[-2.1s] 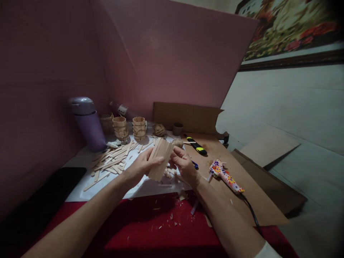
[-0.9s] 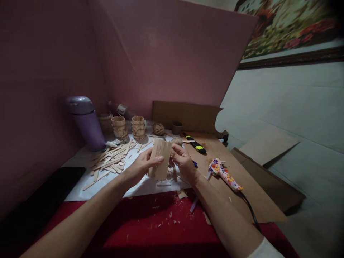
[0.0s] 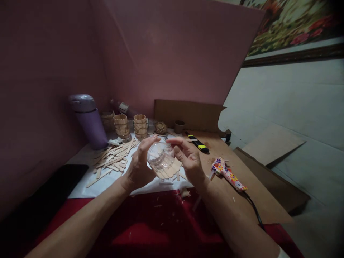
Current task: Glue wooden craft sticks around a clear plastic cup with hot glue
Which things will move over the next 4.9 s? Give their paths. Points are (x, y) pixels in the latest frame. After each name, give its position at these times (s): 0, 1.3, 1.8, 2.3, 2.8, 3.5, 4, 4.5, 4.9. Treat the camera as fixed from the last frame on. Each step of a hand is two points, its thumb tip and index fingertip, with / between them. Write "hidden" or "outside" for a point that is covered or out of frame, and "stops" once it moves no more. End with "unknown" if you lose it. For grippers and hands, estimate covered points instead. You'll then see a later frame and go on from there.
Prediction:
clear plastic cup with wooden craft sticks: (163, 161) (163, 165) (168, 167) (171, 172) (175, 179) (177, 184) (172, 174) (177, 180) (178, 182)
floral hot glue gun: (225, 171) (224, 166) (259, 148) (236, 176) (208, 168) (256, 152) (286, 141) (242, 164) (205, 183)
left hand: (165, 161)/(160, 138) (168, 167)/(162, 141) (172, 170)/(169, 146) (178, 184)/(175, 152) (178, 190)/(180, 158) (179, 192)/(185, 163) (178, 185)/(179, 155) (178, 189)/(185, 162) (179, 193)/(186, 164)
right hand: (173, 146)/(168, 142) (226, 168)/(221, 165) (259, 162)/(259, 165) (245, 202)/(245, 208) (218, 196)/(214, 187) unknown

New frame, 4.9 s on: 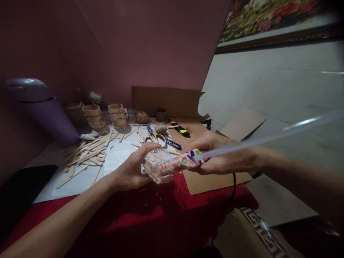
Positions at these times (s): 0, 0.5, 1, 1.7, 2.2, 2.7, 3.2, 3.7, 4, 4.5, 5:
clear plastic cup with wooden craft sticks: (157, 166) (155, 165) (154, 164) (159, 176) (160, 177) (160, 177) (159, 174) (159, 173) (160, 175) (158, 173) (156, 168)
floral hot glue gun: (182, 162) (177, 154) (174, 156) (186, 182) (181, 183) (177, 183) (173, 171) (174, 169) (176, 172) (179, 170) (185, 161)
left hand: (160, 177)/(164, 148) (160, 175)/(163, 147) (160, 175)/(162, 148) (162, 187)/(170, 155) (159, 180)/(173, 159) (155, 175)/(171, 159) (160, 179)/(169, 159) (161, 182)/(169, 156) (161, 183)/(170, 156) (160, 183)/(168, 152) (161, 180)/(166, 148)
right hand: (193, 169)/(196, 170) (192, 166)/(197, 165) (192, 161)/(188, 162) (191, 159)/(184, 169) (187, 160)/(184, 172) (184, 161)/(187, 167) (186, 158)/(190, 165) (188, 162)/(187, 167) (190, 165)/(187, 168) (193, 163)/(183, 169) (193, 164)/(179, 162)

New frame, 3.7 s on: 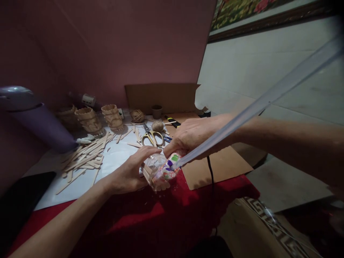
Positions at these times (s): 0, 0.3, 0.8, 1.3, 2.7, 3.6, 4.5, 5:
clear plastic cup with wooden craft sticks: (155, 171) (157, 173) (154, 171) (151, 167) (154, 169) (154, 162) (153, 161) (152, 160)
floral hot glue gun: (169, 166) (171, 169) (175, 167) (179, 157) (171, 167) (171, 161) (172, 161) (177, 156)
left hand: (158, 180)/(165, 153) (158, 181)/(165, 154) (158, 181)/(163, 150) (158, 179)/(160, 146) (157, 172)/(161, 147) (159, 172)/(158, 145) (159, 170)/(158, 144) (154, 169)/(156, 143)
right hand: (183, 158)/(182, 163) (185, 161)/(182, 165) (188, 159)/(178, 165) (187, 160)/(174, 158) (185, 159)/(184, 164) (185, 156)/(183, 161) (186, 157)/(184, 160) (183, 160)/(180, 159)

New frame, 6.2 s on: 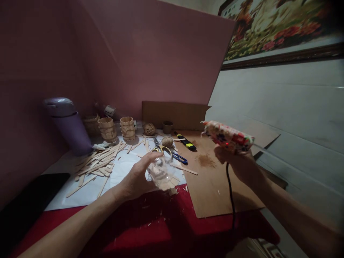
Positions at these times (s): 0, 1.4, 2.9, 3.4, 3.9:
clear plastic cup with wooden craft sticks: (162, 173) (157, 161) (149, 156) (146, 152) (156, 152)
floral hot glue gun: (228, 138) (203, 163) stops
left hand: (163, 182)/(164, 156) (162, 174)/(160, 165) (155, 163)/(148, 145) (154, 154)/(155, 149) (141, 142)/(139, 142)
right hand: (213, 149)/(210, 138) (155, 160)/(156, 143) (192, 138)/(191, 151) (153, 165)/(163, 142) (156, 164)/(166, 141)

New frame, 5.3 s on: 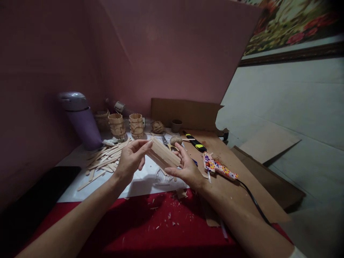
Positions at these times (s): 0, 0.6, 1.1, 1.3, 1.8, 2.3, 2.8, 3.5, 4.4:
clear plastic cup with wooden craft sticks: (163, 157) (165, 157) (165, 157) (164, 157) (169, 148) (169, 148) (163, 154) (168, 165) (169, 164)
left hand: (155, 143)/(152, 147) (161, 152)/(152, 161) (159, 146)/(150, 160) (154, 142)/(152, 148) (134, 132)/(130, 147) (159, 146)/(157, 146) (164, 152)/(165, 147) (172, 162)/(174, 152) (171, 160)/(175, 154)
right hand: (164, 170)/(174, 142) (164, 172)/(173, 142) (164, 172)/(173, 142) (165, 171)/(173, 142) (173, 158)/(176, 143) (169, 161)/(179, 140) (164, 171)/(176, 142) (174, 157)/(173, 143) (173, 159)/(175, 142)

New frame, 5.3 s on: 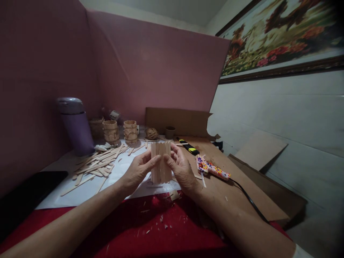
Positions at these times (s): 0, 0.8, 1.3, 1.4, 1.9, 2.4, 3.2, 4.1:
left hand: (162, 156)/(167, 151) (161, 155)/(166, 149) (159, 153)/(165, 148) (159, 153)/(165, 146) (160, 154)/(167, 150) (162, 157)/(168, 151) (157, 151)/(163, 150) (157, 154)/(159, 146)
right hand: (165, 154)/(168, 143) (161, 158)/(169, 142) (169, 152)/(169, 142) (172, 149)/(169, 143) (170, 149)/(170, 144) (169, 150)/(170, 144) (165, 156)/(165, 155) (164, 156)/(167, 161)

